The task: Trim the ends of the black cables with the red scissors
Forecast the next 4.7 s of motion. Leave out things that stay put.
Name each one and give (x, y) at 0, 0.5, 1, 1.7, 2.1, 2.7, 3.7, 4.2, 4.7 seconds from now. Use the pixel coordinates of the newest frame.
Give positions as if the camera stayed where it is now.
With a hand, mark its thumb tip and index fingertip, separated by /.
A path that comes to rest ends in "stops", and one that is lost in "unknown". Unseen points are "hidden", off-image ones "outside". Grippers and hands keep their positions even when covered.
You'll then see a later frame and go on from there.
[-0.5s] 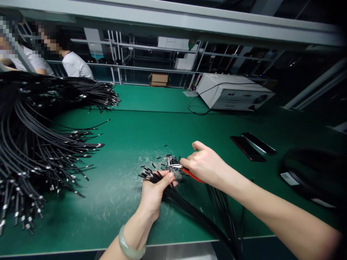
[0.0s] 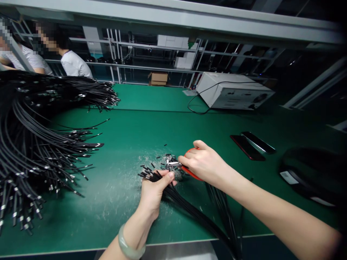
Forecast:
red-handled scissors: (187, 170) (187, 171) (228, 155) (181, 163) (181, 173) (182, 176) (184, 174) (186, 174) (189, 167)
right hand: (186, 159)/(187, 163) (176, 158)/(178, 165) (218, 150)/(222, 154) (163, 158)/(172, 164) (168, 164)/(176, 170) (175, 169)/(176, 168) (181, 166)/(186, 169) (180, 164)/(186, 168) (170, 165)/(172, 167)

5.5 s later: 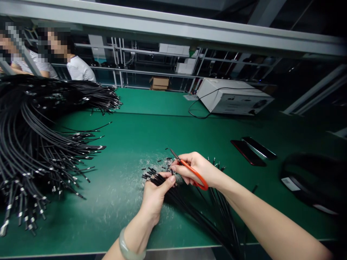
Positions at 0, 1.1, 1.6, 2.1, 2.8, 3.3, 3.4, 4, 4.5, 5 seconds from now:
red-handled scissors: (190, 170) (190, 169) (186, 175) (188, 176) (191, 175) (189, 173) (189, 174) (193, 169) (191, 175) (187, 170)
left hand: (174, 177)/(173, 175) (175, 177)/(172, 176) (176, 177)/(174, 177) (176, 178)/(175, 178) (177, 180)/(176, 178) (177, 180)/(175, 179) (177, 180)/(175, 180) (176, 178)/(175, 176) (178, 179)/(179, 180) (173, 175)/(171, 172)
right hand: (174, 168)/(174, 171) (172, 164)/(174, 169) (170, 165)/(176, 172) (172, 169)/(173, 169) (183, 172)/(185, 166) (190, 164)/(183, 166) (188, 165)/(187, 169) (179, 167)/(183, 159) (174, 168)/(171, 161) unknown

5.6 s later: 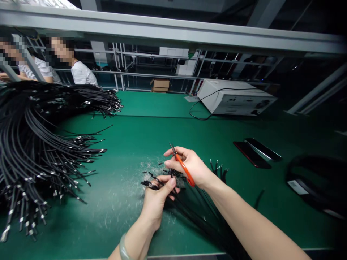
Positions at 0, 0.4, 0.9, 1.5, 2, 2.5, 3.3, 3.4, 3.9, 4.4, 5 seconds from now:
red-handled scissors: (183, 167) (180, 167) (187, 173) (180, 179) (192, 177) (189, 181) (188, 180) (188, 180) (187, 174) (191, 171) (194, 173)
right hand: (167, 160)/(167, 155) (168, 160)/(171, 157) (171, 167)/(171, 160) (174, 175)/(171, 170) (188, 174)/(187, 165) (184, 180)/(185, 172) (186, 169)/(189, 174) (185, 168)/(187, 173) (170, 172)/(172, 175) (174, 171)/(176, 176) (178, 163)/(180, 170)

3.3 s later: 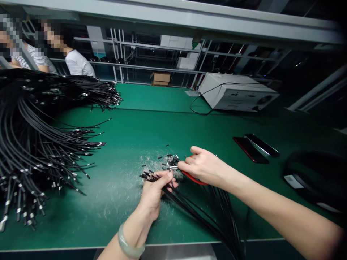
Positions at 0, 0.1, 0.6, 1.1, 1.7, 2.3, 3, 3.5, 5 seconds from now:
red-handled scissors: (188, 174) (188, 174) (188, 168) (191, 165) (195, 167) (184, 183) (193, 175) (190, 171) (192, 172)
left hand: (172, 172)/(171, 172) (172, 172)/(171, 171) (172, 172)/(174, 173) (174, 172)/(177, 172) (178, 176)/(175, 175) (176, 174)/(171, 176) (176, 174)/(173, 172) (176, 174)/(175, 175) (177, 175)/(177, 177)
right hand: (186, 163)/(189, 168) (186, 162)/(187, 167) (170, 166)/(172, 169) (174, 165)/(176, 170) (179, 157)/(180, 164) (176, 170)/(180, 175) (182, 171)/(184, 164) (187, 165)/(188, 168) (174, 168)/(175, 169)

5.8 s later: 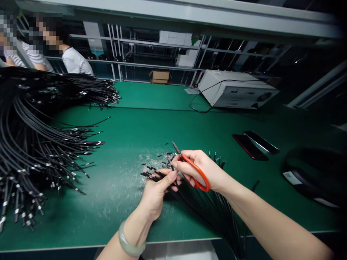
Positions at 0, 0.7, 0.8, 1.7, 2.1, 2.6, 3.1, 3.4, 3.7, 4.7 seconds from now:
red-handled scissors: (193, 168) (190, 169) (190, 169) (195, 169) (228, 158) (178, 160) (183, 159) (185, 163) (186, 164) (186, 171)
left hand: (176, 172)/(177, 175) (176, 172)/(179, 173) (176, 172)/(179, 173) (178, 173)/(180, 175) (171, 169)/(174, 165) (174, 170)/(176, 170) (173, 170)/(173, 170) (175, 171)/(174, 172) (174, 170)/(174, 171) (172, 169)/(170, 170)
right hand: (174, 163)/(175, 166) (188, 162)/(186, 165) (188, 162)/(187, 165) (179, 163)/(180, 162) (234, 154)/(230, 149) (164, 156)/(167, 151) (168, 154)/(171, 151) (169, 160)/(171, 153) (171, 159)/(173, 153) (182, 166)/(182, 166)

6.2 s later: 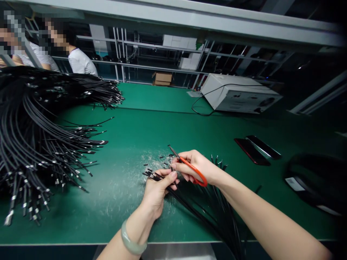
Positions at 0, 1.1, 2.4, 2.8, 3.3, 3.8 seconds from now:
red-handled scissors: (190, 168) (193, 167) (193, 173) (190, 173) (189, 175) (189, 169)
right hand: (173, 167)/(175, 169) (174, 167)/(176, 170) (181, 172)/(184, 163) (178, 172)/(185, 167) (182, 166)/(188, 169) (175, 163)/(174, 166)

